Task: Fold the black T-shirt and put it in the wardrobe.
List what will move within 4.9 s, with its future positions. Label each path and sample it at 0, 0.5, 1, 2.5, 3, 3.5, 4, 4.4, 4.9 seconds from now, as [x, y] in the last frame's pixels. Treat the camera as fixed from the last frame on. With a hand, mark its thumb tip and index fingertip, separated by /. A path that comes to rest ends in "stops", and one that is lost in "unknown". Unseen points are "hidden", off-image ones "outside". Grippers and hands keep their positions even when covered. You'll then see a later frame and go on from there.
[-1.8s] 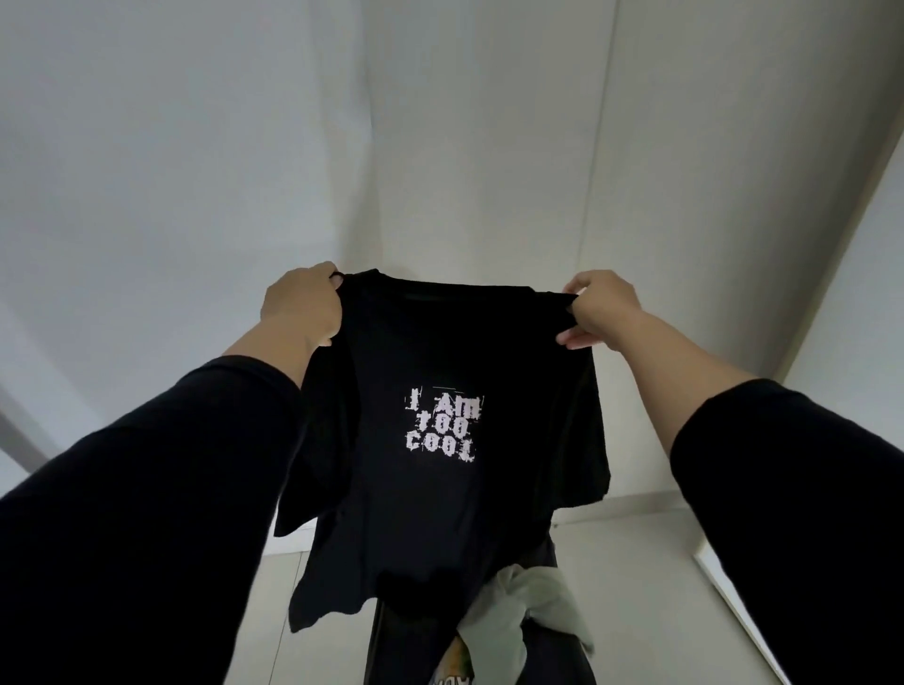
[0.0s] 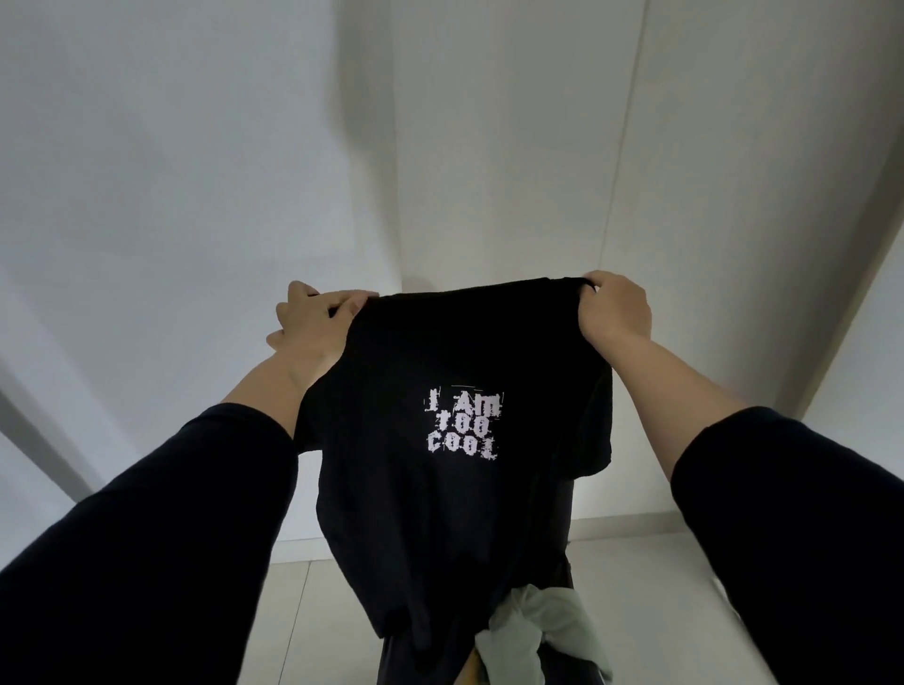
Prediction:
black T-shirt with white lettering: [455, 438] [456, 440] [468, 411] [500, 627] outside [487, 681] outside outside outside
left hand: [360, 292]/[369, 295] [357, 275]/[366, 287] [398, 256]/[410, 271] [444, 562]/[478, 529] outside [424, 586]/[424, 589] [412, 609]/[405, 622] [431, 614]/[413, 634] [434, 597]/[435, 582]
right hand: [597, 288]/[576, 286] [592, 302]/[571, 295] [554, 267]/[539, 264] [566, 512]/[547, 508] [576, 675]/[562, 669] [520, 552]/[515, 550] [510, 579]/[514, 578] [439, 610]/[450, 578] [440, 627]/[446, 601]

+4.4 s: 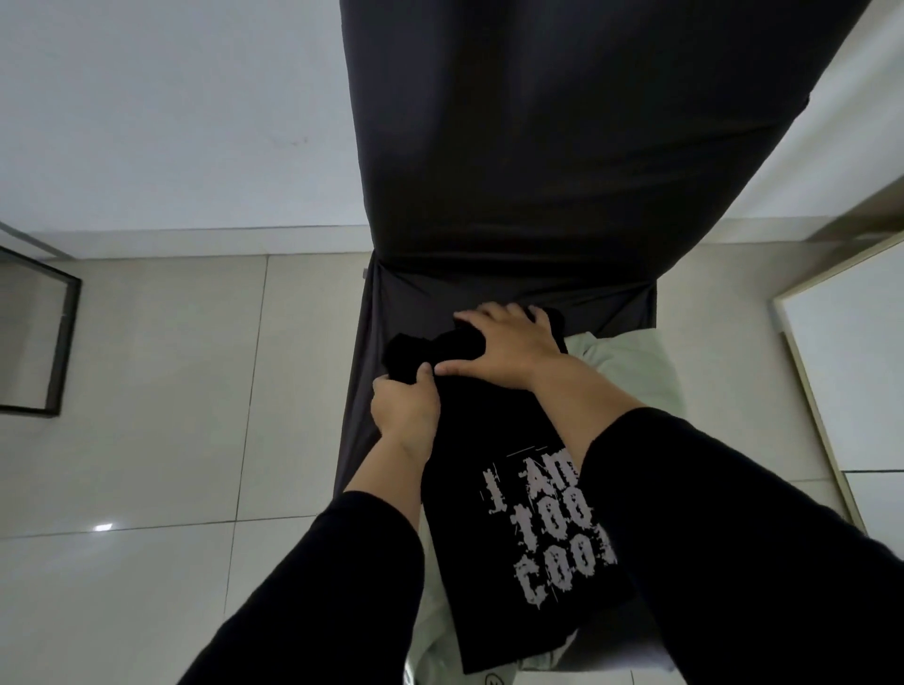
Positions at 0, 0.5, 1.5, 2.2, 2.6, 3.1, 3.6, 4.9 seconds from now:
black T-shirt with white lettering: [508, 487] [517, 498] outside hidden hidden hidden outside outside
left hand: [422, 364]/[394, 383] [427, 353]/[429, 327] outside unknown
right hand: [435, 364]/[456, 310] [438, 399]/[449, 347] unknown

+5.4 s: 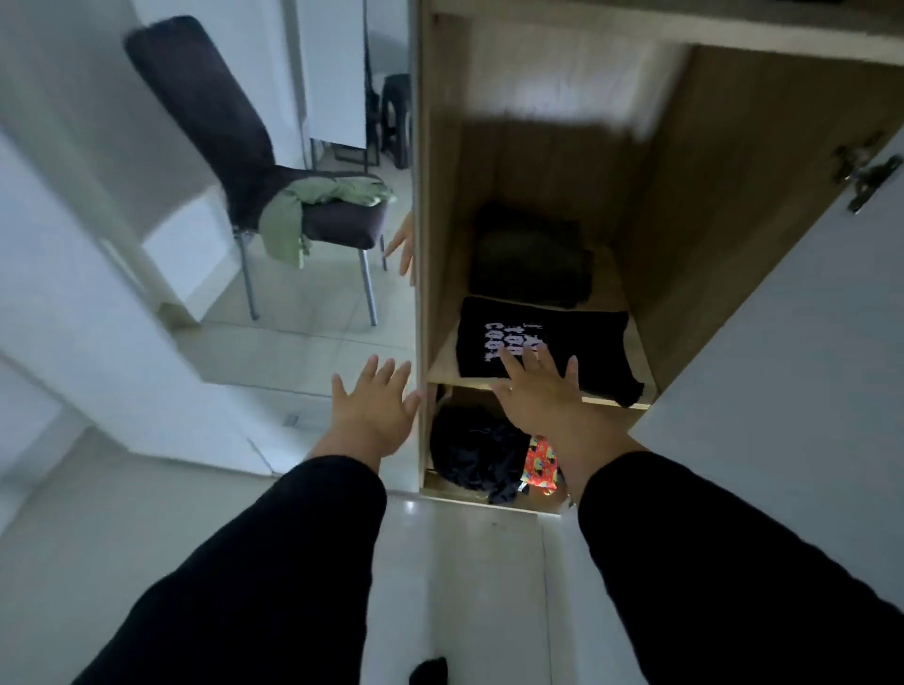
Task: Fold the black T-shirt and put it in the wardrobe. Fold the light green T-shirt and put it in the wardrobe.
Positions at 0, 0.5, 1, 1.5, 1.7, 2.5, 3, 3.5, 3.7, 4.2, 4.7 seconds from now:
light green printed T-shirt: [304, 205] [304, 205] [304, 205] [304, 205] outside hidden hidden hidden hidden hidden hidden
left hand: [417, 386]/[405, 356] outside unknown
right hand: [497, 376]/[503, 345] [49, 649]/[78, 562] outside outside outside unknown

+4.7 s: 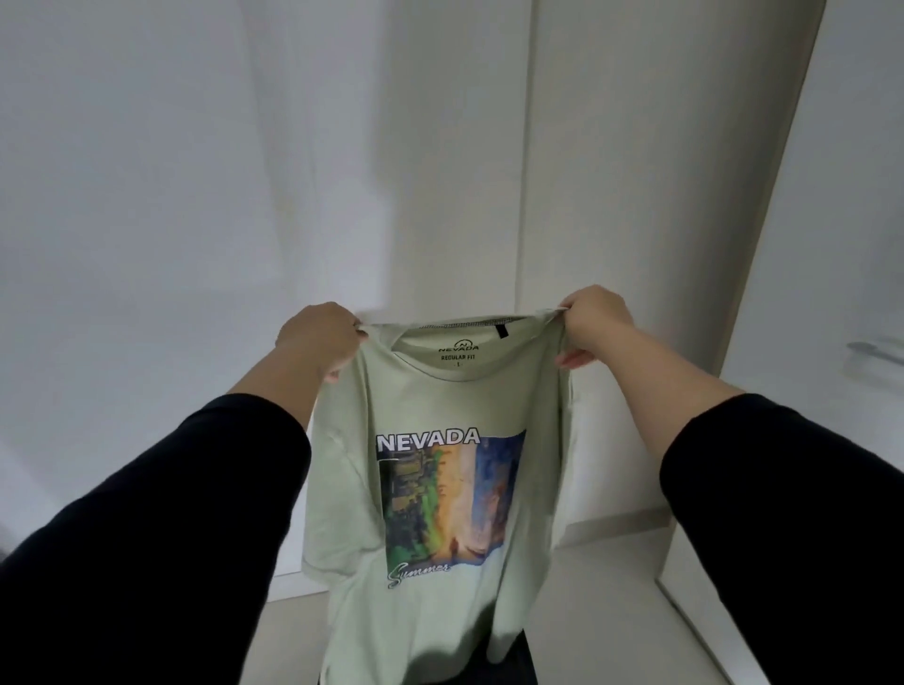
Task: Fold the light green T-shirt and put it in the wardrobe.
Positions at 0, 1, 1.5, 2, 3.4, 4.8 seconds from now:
light green printed T-shirt: [445, 487] [442, 475] [436, 478] [428, 481] outside outside
left hand: [356, 330]/[356, 346] [358, 275]/[391, 279] [367, 292]/[393, 303] [372, 377]/[401, 383] [392, 638]/[418, 652] outside
right hand: [566, 334]/[557, 330] [517, 282]/[495, 285] [491, 303]/[473, 303] [482, 390]/[454, 397] [495, 623]/[490, 630] [431, 616]/[447, 629]

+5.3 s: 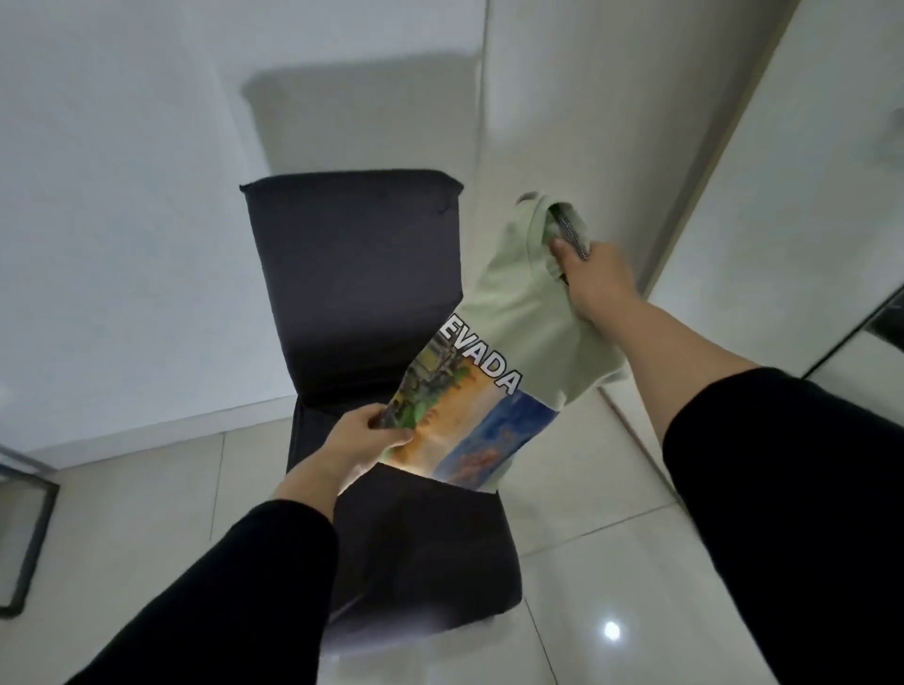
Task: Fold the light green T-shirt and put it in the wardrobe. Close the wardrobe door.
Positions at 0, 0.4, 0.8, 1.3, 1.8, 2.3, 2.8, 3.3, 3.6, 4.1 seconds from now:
light green printed T-shirt: [494, 360] [786, 257] outside outside outside outside outside outside stops
left hand: [414, 438]/[410, 422] [593, 231]/[577, 241] outside outside outside outside outside outside unknown
right hand: [554, 233]/[559, 263] outside unknown

